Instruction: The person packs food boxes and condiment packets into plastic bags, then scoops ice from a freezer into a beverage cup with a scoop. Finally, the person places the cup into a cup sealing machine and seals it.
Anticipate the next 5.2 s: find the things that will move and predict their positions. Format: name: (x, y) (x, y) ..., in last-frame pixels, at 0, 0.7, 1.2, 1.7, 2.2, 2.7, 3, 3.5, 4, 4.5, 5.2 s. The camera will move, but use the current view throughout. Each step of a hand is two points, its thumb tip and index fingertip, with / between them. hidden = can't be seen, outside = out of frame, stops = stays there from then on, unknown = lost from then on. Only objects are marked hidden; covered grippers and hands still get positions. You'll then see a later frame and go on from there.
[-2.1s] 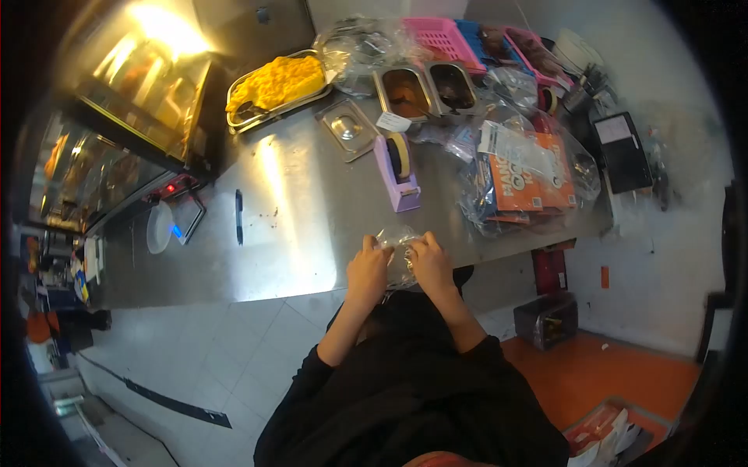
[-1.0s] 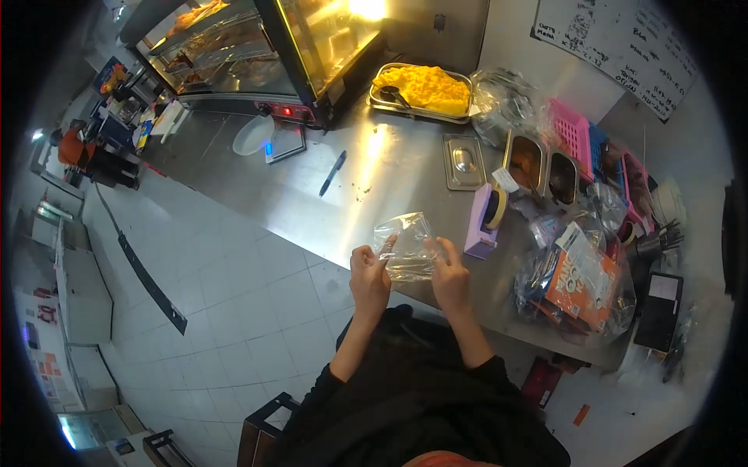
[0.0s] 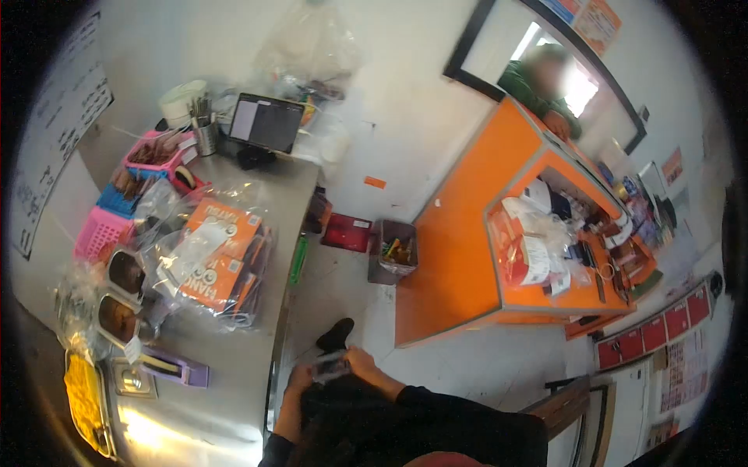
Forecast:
clear plastic bag: (330, 367) (298, 372) (299, 373) (302, 375) (302, 375) (301, 371) (302, 370) (305, 376) (303, 375) (295, 372) (306, 376)
left hand: (314, 373)/(315, 370) (281, 381)/(282, 370) (284, 382)/(285, 370) (286, 380)/(285, 369) (290, 380)/(288, 370) (294, 378)/(289, 366) (293, 381)/(288, 368) (298, 383)/(294, 368) (295, 380)/(288, 371) (291, 377)/(286, 368) (293, 382)/(293, 374)
right hand: (347, 360)/(345, 356) (314, 385)/(308, 383) (319, 376)/(309, 371) (320, 379)/(313, 372) (322, 377)/(314, 372) (322, 370)/(315, 364) (324, 366)/(313, 361) (328, 374)/(319, 368) (328, 374)/(320, 367) (318, 369)/(308, 362) (328, 376)/(322, 370)

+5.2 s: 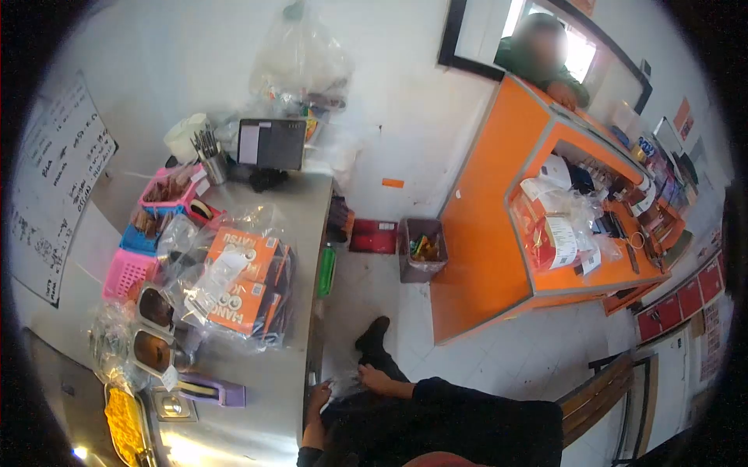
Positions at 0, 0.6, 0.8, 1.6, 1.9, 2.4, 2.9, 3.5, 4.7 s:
clear plastic bag: (344, 385) (336, 387) (337, 367) (258, 462) (265, 461) outside (179, 441) (213, 465) hidden
left hand: (332, 392)/(330, 384) (328, 392)/(326, 380) (341, 380)/(336, 367) outside outside/(264, 466) outside outside outside unknown
right hand: (365, 383)/(358, 378) (353, 380)/(346, 375) (345, 356)/(344, 353) (263, 452)/(245, 452) (268, 446)/(256, 449) (248, 445)/(234, 447) (179, 431)/(175, 430) (203, 463)/(180, 454) unknown

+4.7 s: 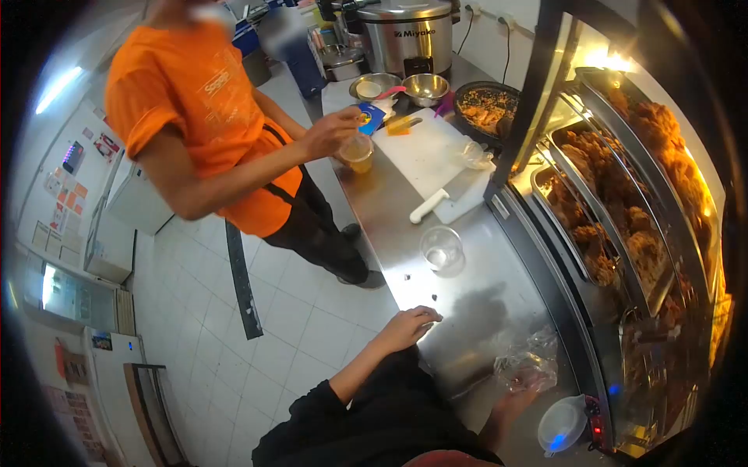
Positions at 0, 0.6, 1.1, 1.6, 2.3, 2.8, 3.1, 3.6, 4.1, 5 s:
clear plastic bag: (528, 361) (536, 327) (521, 331) (500, 269) (511, 264) stops
clear plastic cup: (442, 250) (442, 250) (442, 250) (442, 250) (446, 254) (443, 262) (433, 246) (433, 258) (433, 258) (446, 282)
left hand: (431, 328)/(440, 320) (431, 307)/(442, 299) (436, 312)/(448, 303) (429, 308)/(435, 303) (458, 275)/(434, 232) (457, 278)/(436, 243) (453, 268)/(427, 232) (448, 277)/(426, 245) (450, 279)/(428, 245) (458, 304)/(440, 263)
right hand: (539, 377)/(541, 369) (547, 346)/(540, 336) (544, 347)/(544, 347) (470, 302)/(477, 284) (444, 323)/(446, 311) (453, 321)/(457, 309) (450, 325)/(454, 312) (454, 326)/(456, 314) (462, 326)/(464, 315) (439, 304)/(472, 273)

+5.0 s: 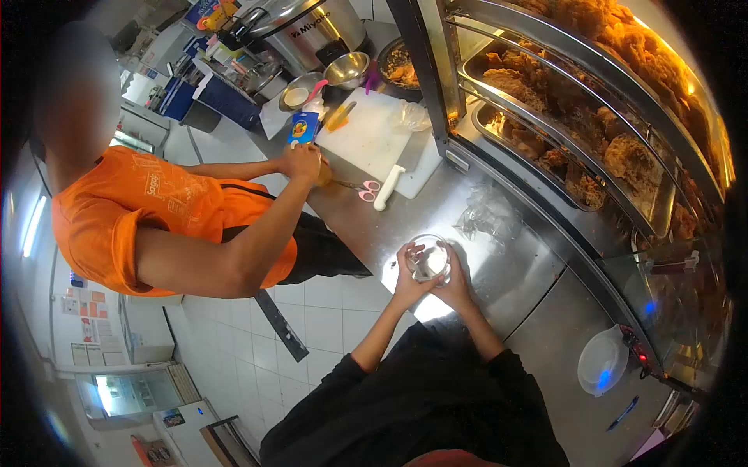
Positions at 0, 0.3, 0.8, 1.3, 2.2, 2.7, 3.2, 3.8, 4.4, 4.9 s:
clear plastic cup: (427, 258) (430, 264) (436, 265) (439, 268) (425, 251) (403, 215) (383, 183) (385, 188) (387, 195) (385, 201)
left hand: (442, 278)/(410, 244) (445, 286)/(416, 248) (452, 290)/(422, 251) (455, 292)/(426, 253) (435, 277)/(404, 237) (416, 242)/(376, 206) (389, 224)/(347, 190) (400, 267)/(387, 248) (370, 236)/(409, 214) (426, 268)/(439, 244)
right hand: (424, 284)/(445, 243) (423, 281)/(446, 245) (425, 284)/(451, 247) (432, 279)/(453, 250) (413, 273)/(430, 229) (398, 246)/(404, 189) (376, 212)/(384, 161) (373, 207)/(384, 167) (386, 216)/(402, 177) (387, 225)/(404, 185)

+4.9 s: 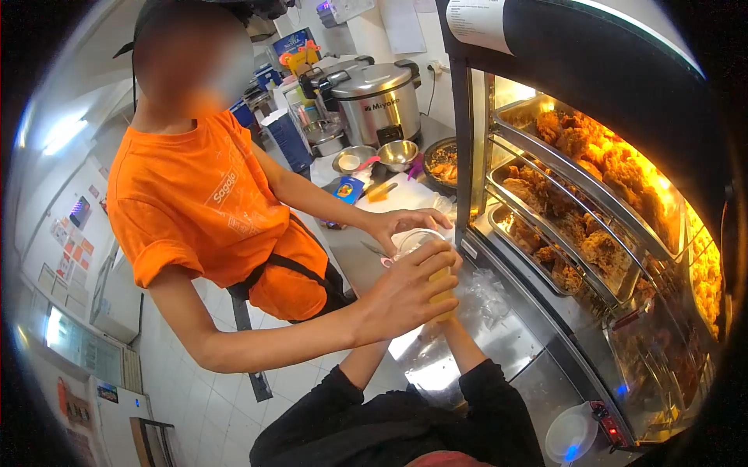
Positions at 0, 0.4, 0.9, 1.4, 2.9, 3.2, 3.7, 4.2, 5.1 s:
clear plastic cup: (421, 249) (417, 246) hidden hidden (419, 270) (407, 288) (323, 319) (266, 307) (146, 309)
left hand: (448, 279)/(458, 268) (448, 277)/(457, 270) (449, 291)/(463, 275) (446, 281)/(465, 260) (403, 273)/(422, 263) (392, 289)/(412, 279) (321, 326)/(335, 315) (251, 328)/(257, 323) (157, 360)/(157, 354)
right hand: (412, 272)/(431, 247) (411, 277)/(433, 250) (408, 281)/(433, 251) (406, 283)/(434, 252) (401, 289)/(440, 252) (387, 313)/(413, 268) (317, 339)/(327, 295) (265, 329)/(266, 287) (145, 319)/(143, 295)

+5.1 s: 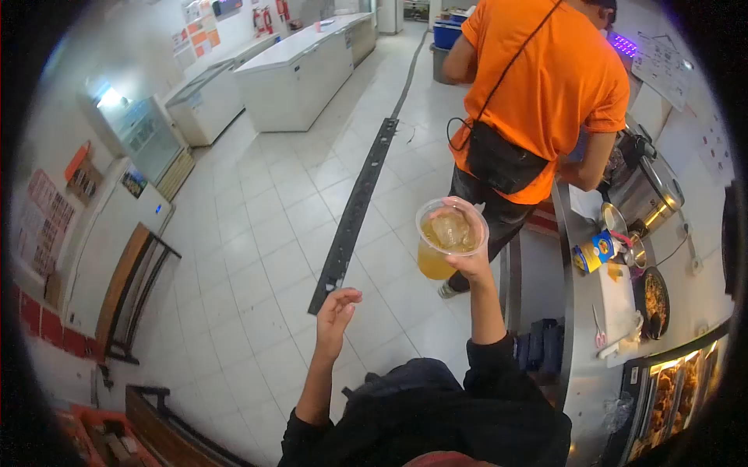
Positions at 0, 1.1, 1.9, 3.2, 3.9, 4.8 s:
clear plastic cup: (449, 236) (366, 61) (436, 42) (510, 42) (476, 37) (382, 31)
left hand: (352, 307)/(354, 293) (368, 65)/(372, 62) (428, 44)/(435, 49) (509, 42)/(511, 38) (481, 38)/(473, 34) (384, 29)/(375, 31)
right hand: (443, 259)/(447, 200) (359, 63)/(369, 53) (431, 43)/(440, 40) (504, 44)/(512, 45) (475, 38)/(476, 37) (383, 31)/(380, 31)

